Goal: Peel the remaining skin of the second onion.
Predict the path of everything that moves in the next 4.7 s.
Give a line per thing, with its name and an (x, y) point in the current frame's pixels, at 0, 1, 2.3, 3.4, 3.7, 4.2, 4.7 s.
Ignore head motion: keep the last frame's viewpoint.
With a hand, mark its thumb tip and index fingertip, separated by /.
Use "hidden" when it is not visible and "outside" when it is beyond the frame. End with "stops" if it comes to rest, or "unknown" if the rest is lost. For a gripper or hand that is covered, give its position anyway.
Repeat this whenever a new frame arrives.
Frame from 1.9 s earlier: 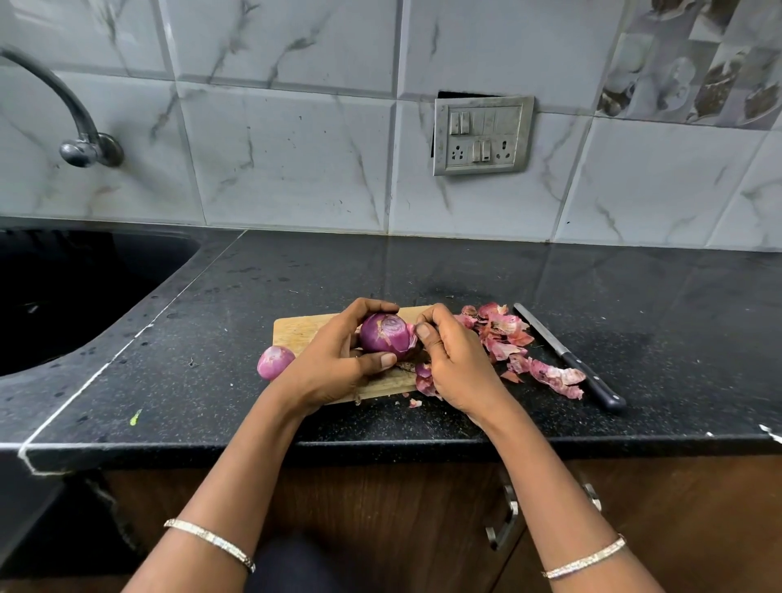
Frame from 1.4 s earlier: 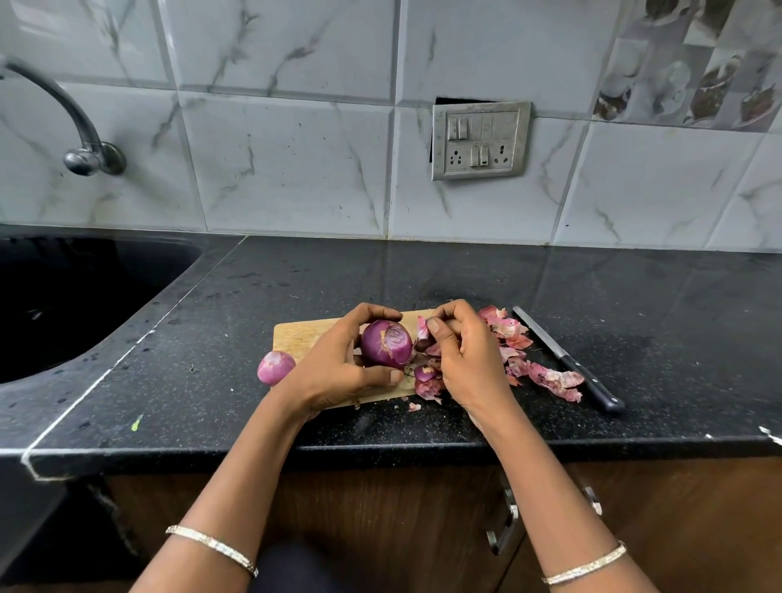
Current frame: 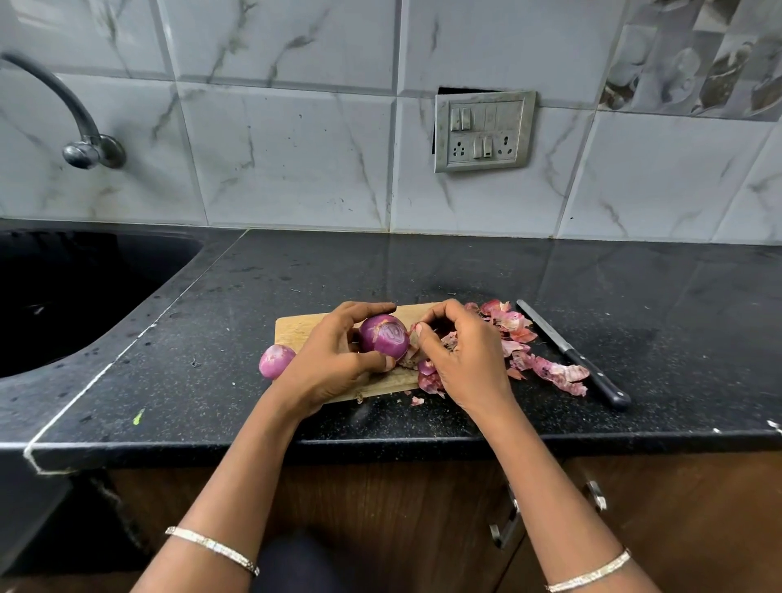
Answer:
large red onion: (384, 337) (393, 340) (387, 337) (384, 320) (383, 317) (390, 327) (381, 324)
left hand: (393, 366)/(397, 310) (399, 370)/(397, 315) (398, 367)/(397, 305) (393, 347)/(376, 298) (392, 337)/(376, 296) (401, 341)/(383, 304) (392, 336)/(374, 304)
right hand: (419, 325)/(424, 326) (425, 311)/(428, 312) (406, 321)/(410, 314) (420, 319)/(417, 307) (400, 332)/(405, 305) (440, 315)/(427, 307) (371, 391)/(376, 354)

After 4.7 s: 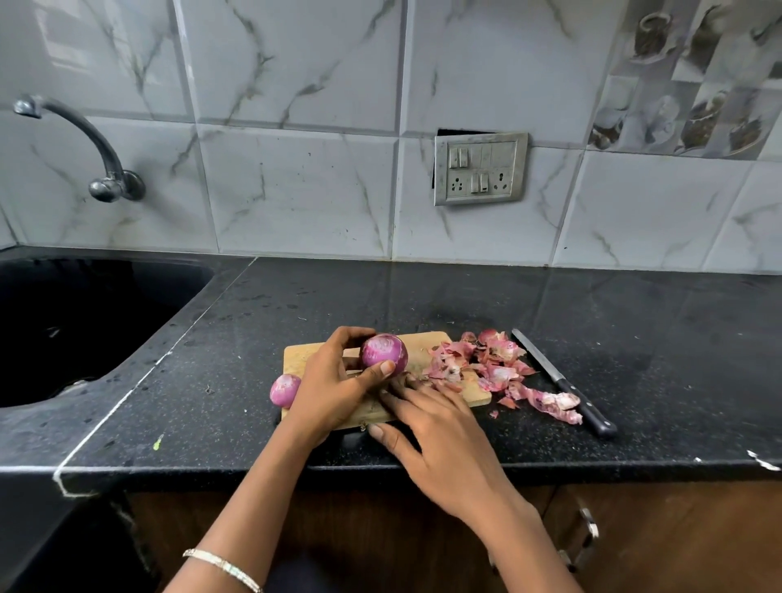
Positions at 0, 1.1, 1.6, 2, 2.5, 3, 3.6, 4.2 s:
right hand: (374, 419)/(379, 383) (404, 356)/(403, 355) (403, 362)/(403, 356) (404, 360)/(406, 353) (406, 360)/(408, 354) (411, 352)/(409, 353) (405, 352)/(405, 357) (448, 350)/(437, 335)

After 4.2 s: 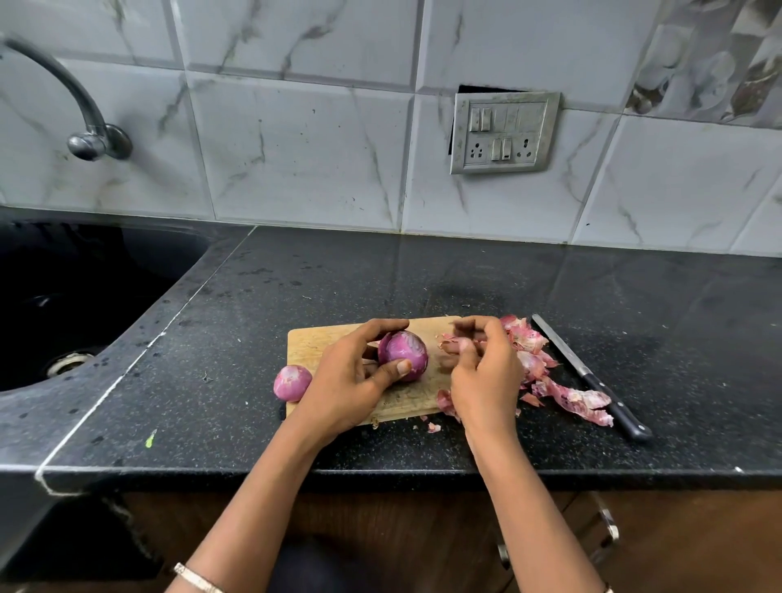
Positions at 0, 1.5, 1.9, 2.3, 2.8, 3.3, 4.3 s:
large red onion: (402, 355) (417, 363) stops
left hand: (409, 362)/(408, 321) (426, 387)/(427, 332) (425, 389)/(426, 334) (425, 389)/(427, 333) (425, 388)/(430, 333) (424, 388)/(431, 332) (419, 383)/(421, 332)
right hand: (467, 340)/(457, 325) (436, 359)/(440, 354) (438, 353)/(443, 346) (445, 351)/(443, 350) (442, 354)/(443, 348) (440, 355)/(444, 346) (460, 366)/(442, 349)

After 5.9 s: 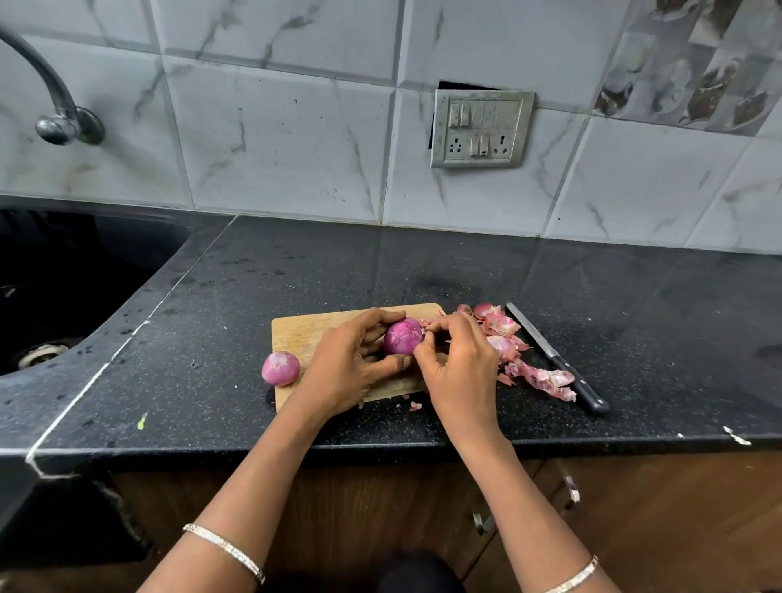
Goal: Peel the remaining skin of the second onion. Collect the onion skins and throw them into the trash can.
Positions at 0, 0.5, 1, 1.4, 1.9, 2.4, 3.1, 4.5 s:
large red onion: (403, 337) (402, 342) (390, 337) (328, 320) (315, 331) (314, 320) stops
pile of onion skins: (505, 342) (505, 342) (505, 342) (505, 342) (505, 342) (471, 338) (485, 336) (504, 349)
left hand: (409, 362)/(403, 319) (406, 364)/(401, 324) (410, 355)/(388, 315) (349, 326)/(318, 303) (292, 305)/(307, 306) (318, 303)/(320, 297) (426, 389)/(409, 353) (437, 341)/(441, 341)
right hand: (430, 337)/(434, 335) (452, 334)/(453, 334) (444, 318)/(438, 320) (424, 342)/(426, 324) (349, 361)/(368, 326) (493, 335)/(483, 327) (476, 340)/(448, 314) (477, 300)/(481, 297)

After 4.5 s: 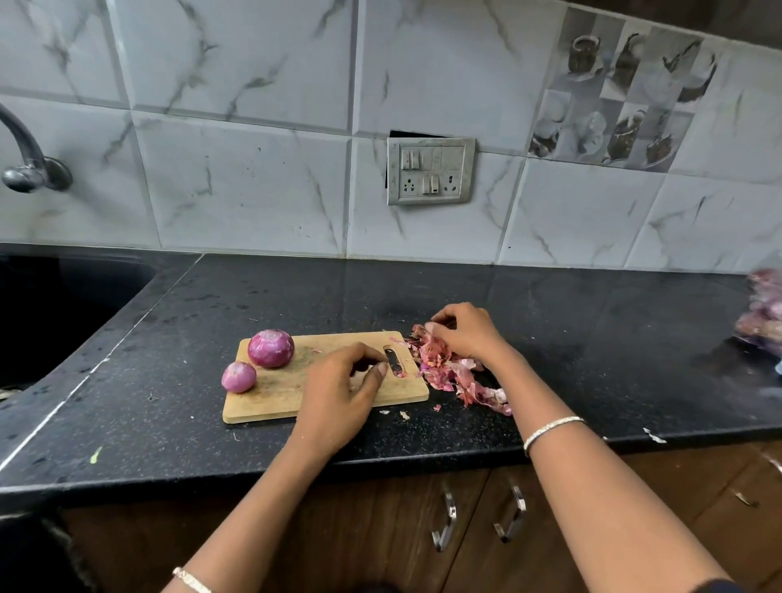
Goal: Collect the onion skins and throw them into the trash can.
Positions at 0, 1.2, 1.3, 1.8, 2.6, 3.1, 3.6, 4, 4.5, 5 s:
pile of onion skins: (448, 368) (467, 379) (468, 380) (462, 366) (474, 356) (561, 391) (679, 573) outside outside outside
left hand: (383, 363)/(386, 363) (445, 405)/(428, 318) (445, 404)/(437, 319) (445, 387)/(458, 341) (451, 370)/(462, 361) (543, 409)/(534, 397) (665, 583)/(660, 562) outside outside outside
right hand: (425, 324)/(431, 321) (476, 425)/(500, 373) (466, 425)/(490, 374) (440, 399)/(468, 359) (469, 365)/(468, 362) (560, 398)/(560, 397) (693, 590)/(693, 589) outside outside outside

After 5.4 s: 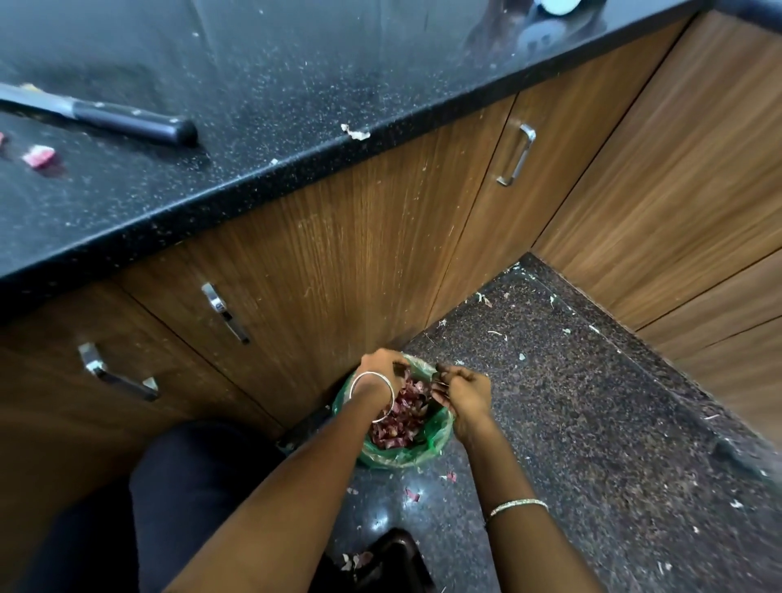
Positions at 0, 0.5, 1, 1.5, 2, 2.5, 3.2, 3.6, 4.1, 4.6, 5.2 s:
small onion skin scraps: (34, 156) (34, 156) (34, 156) (34, 156) outside outside outside outside outside outside hidden
left hand: (400, 375)/(410, 363) (404, 358)/(404, 356) (278, 262)/(290, 239) outside outside outside outside outside outside outside outside
right hand: (443, 382)/(435, 372) (406, 352)/(402, 347) (323, 174)/(308, 167) outside outside outside outside outside outside outside outside

